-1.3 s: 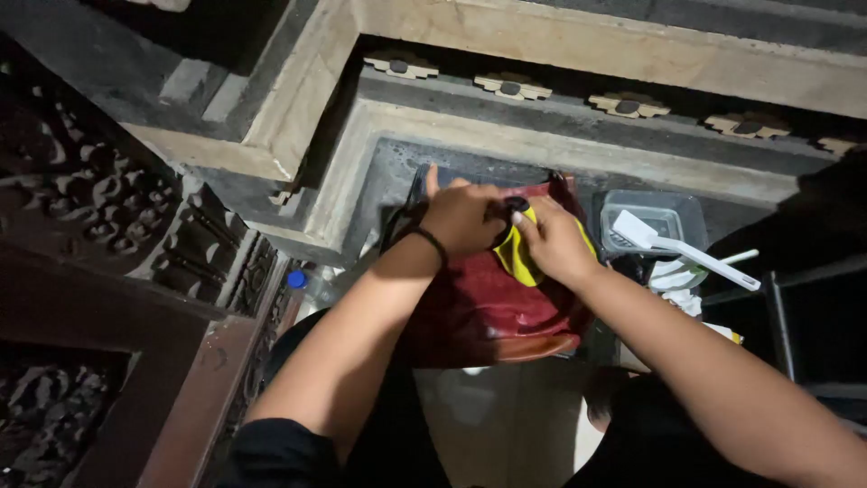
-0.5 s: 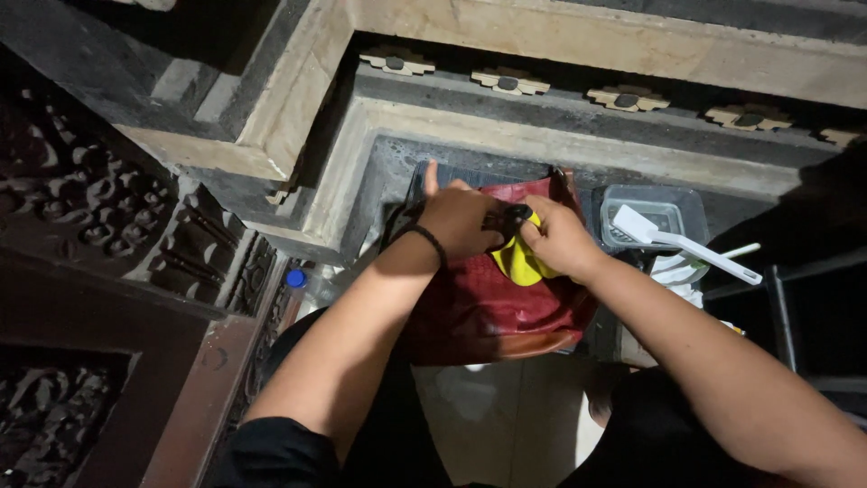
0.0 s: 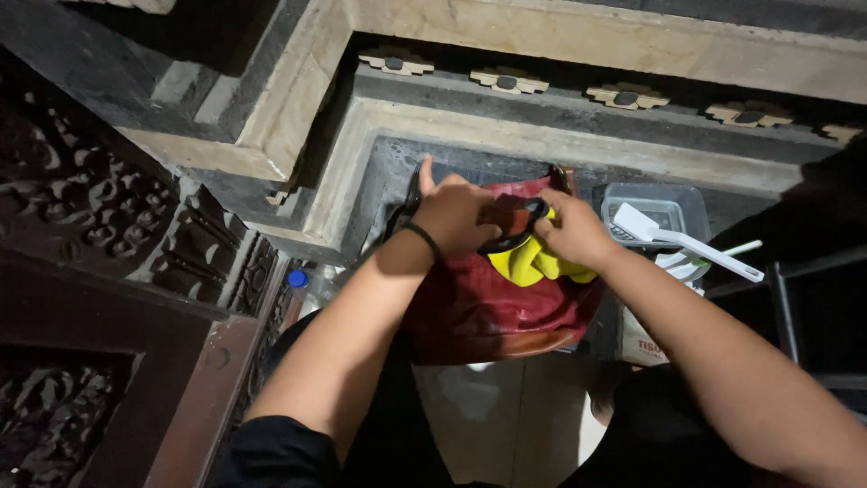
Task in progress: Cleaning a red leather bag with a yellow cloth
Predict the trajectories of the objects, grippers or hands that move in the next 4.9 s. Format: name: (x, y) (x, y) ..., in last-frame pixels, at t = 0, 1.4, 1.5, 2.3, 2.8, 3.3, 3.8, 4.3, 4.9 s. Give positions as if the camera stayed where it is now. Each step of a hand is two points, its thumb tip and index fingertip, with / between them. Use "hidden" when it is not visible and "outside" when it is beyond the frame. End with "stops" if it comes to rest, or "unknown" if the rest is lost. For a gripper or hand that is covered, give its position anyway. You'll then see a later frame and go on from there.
right hand: (539, 221)/(532, 212) (517, 215)/(518, 220) (518, 218)/(519, 224) (521, 213)/(518, 218) (527, 224)/(517, 218) (524, 221)/(510, 198) (528, 218)/(513, 200) (533, 210)/(522, 199) (538, 215)/(534, 211)

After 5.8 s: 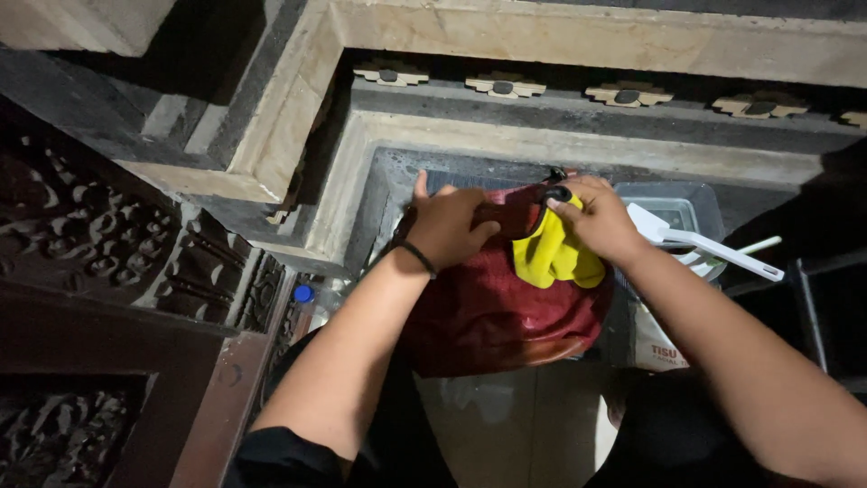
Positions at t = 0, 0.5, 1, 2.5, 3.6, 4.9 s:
yellow cloth with dark edging: (554, 248) (534, 259) (556, 248) (537, 254) (523, 258) (516, 264)
left hand: (498, 226)/(488, 208) (504, 242)/(499, 215) (491, 237)/(487, 204) (497, 230)/(487, 207) (488, 239)/(488, 207) (479, 242)/(481, 215)
right hand: (553, 207)/(551, 195) (527, 228)/(517, 217) (558, 217)/(557, 215) (529, 224)/(526, 216) (519, 242)/(503, 202) (499, 245)/(505, 222)

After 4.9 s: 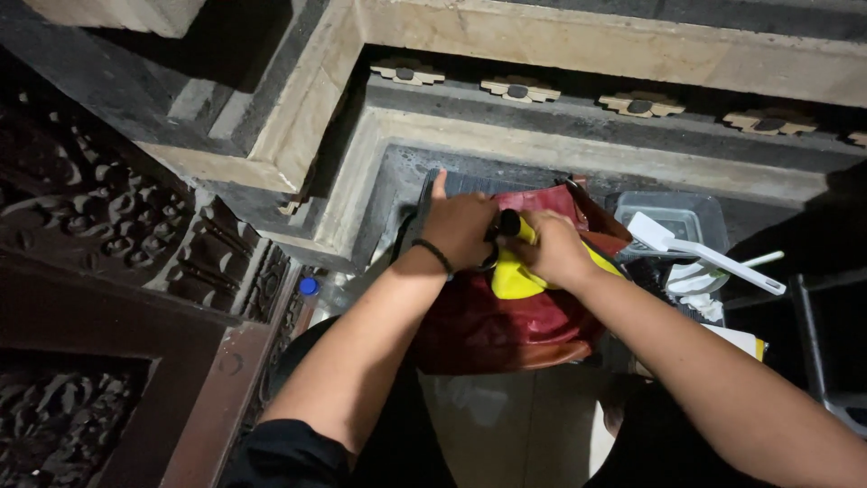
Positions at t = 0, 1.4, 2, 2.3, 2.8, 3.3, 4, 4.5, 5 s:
yellow cloth with dark edging: (526, 266) (528, 265) (528, 266) (529, 264) (527, 263) (540, 256) (517, 260) stops
left hand: (491, 242)/(494, 215) (490, 247)/(498, 212) (490, 245)/(495, 218) (494, 247)/(497, 221) (495, 245)/(492, 219) (489, 231)/(487, 205) (489, 221)/(488, 204) (505, 247)/(497, 205) (490, 247)/(485, 199)
right hand: (509, 246)/(515, 224) (505, 245)/(501, 232) (503, 245)/(504, 222) (509, 239)/(510, 226) (519, 234)/(515, 223) (546, 222)/(550, 208) (519, 232)/(514, 203) (519, 235)/(515, 212) (522, 224)/(514, 221)

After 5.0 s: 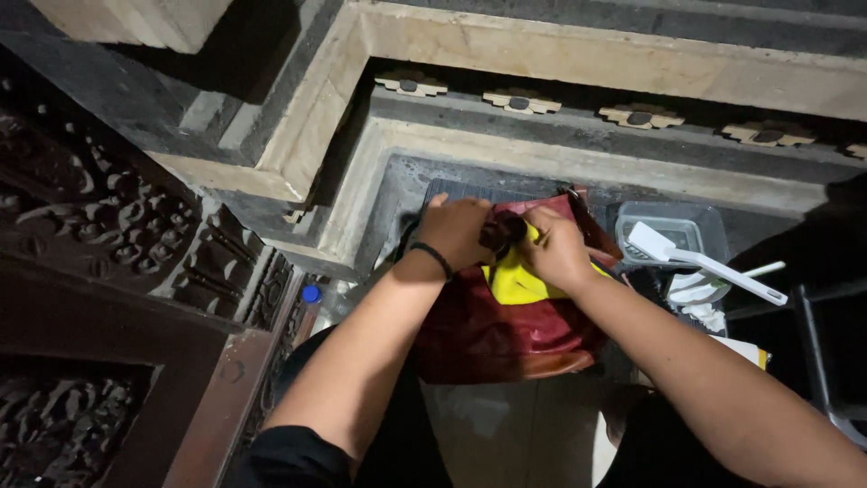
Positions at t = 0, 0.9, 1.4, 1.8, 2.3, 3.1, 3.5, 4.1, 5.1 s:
yellow cloth with dark edging: (523, 272) (529, 269) (513, 269) (511, 278) (514, 284) (567, 257) (564, 257) (535, 268) (537, 275)
left hand: (492, 256)/(487, 209) (495, 244)/(497, 205) (489, 231)/(489, 208) (493, 241)/(509, 213) (495, 242)/(501, 211) (487, 252)/(498, 223) (493, 249)/(500, 221) (493, 248)/(506, 227) (508, 250)/(513, 214)
right hand: (523, 234)/(516, 230) (510, 234)/(507, 223) (508, 233)/(509, 235) (505, 245)/(506, 249) (511, 251)/(517, 246) (594, 221)/(583, 200) (575, 214)/(579, 188) (508, 241)/(518, 243) (506, 253)/(513, 256)

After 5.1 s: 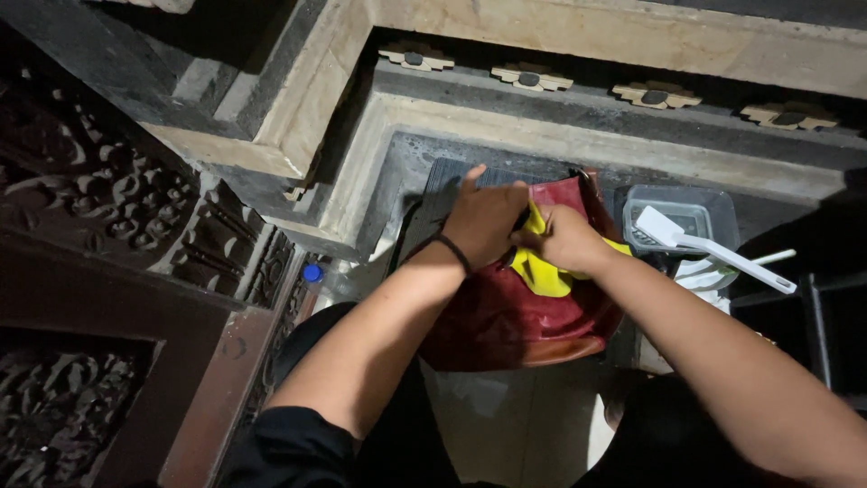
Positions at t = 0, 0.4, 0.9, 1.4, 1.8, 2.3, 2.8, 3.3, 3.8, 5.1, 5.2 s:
yellow cloth with dark edging: (543, 259) (541, 250) (544, 255) (537, 257) (537, 255) (541, 249) (540, 251) (546, 246) (541, 247) (562, 251) (560, 251)
left hand: (514, 232)/(521, 195) (503, 219)/(507, 197) (507, 225)/(522, 203) (506, 230)/(521, 197) (512, 228)/(525, 191) (501, 230)/(521, 194) (502, 224)/(526, 204) (504, 224)/(521, 195) (508, 226)/(522, 194) (508, 236)/(515, 212) (509, 235)/(516, 211)
right hand: (512, 236)/(519, 239) (527, 212)/(524, 216) (522, 225)/(523, 221) (527, 227)/(527, 232) (520, 225)/(525, 221) (541, 225)/(537, 226) (530, 218)/(531, 226) (552, 225)/(553, 224) (545, 219)/(540, 219) (575, 236)/(570, 225) (572, 235)/(567, 224)

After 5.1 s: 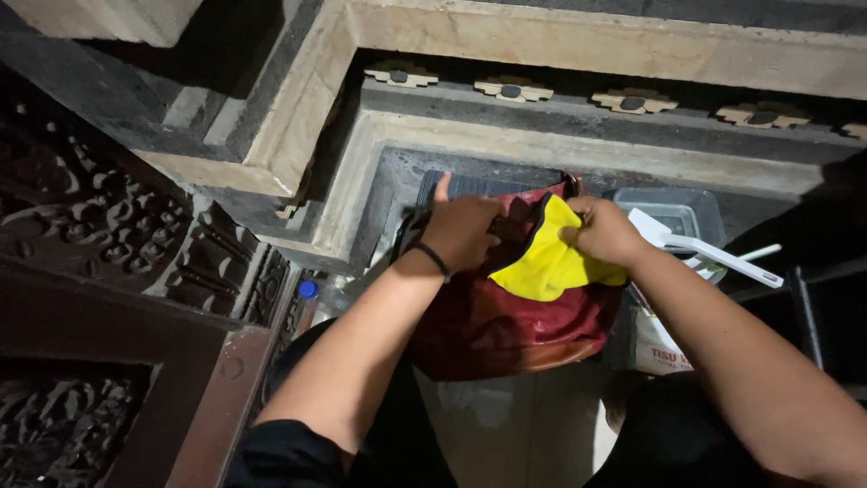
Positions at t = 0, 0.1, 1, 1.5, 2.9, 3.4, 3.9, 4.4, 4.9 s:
yellow cloth with dark edging: (551, 255) (550, 256) (538, 260) (536, 259) (543, 252) (556, 251) (530, 239) (526, 244) (542, 235)
left hand: (497, 243)/(502, 219) (498, 242)/(503, 218) (493, 242)/(505, 221) (493, 240)/(501, 216) (505, 236)/(509, 202) (511, 227)/(509, 204) (511, 197)/(499, 189) (517, 198)/(507, 201) (504, 187)/(494, 190)
right hand: (563, 240)/(558, 230) (560, 240)/(555, 228) (531, 236)/(528, 231) (530, 235)/(529, 243) (551, 225)/(539, 218) (566, 228)/(561, 218) (528, 238)/(528, 214) (532, 236)/(527, 217) (570, 208)/(576, 207)

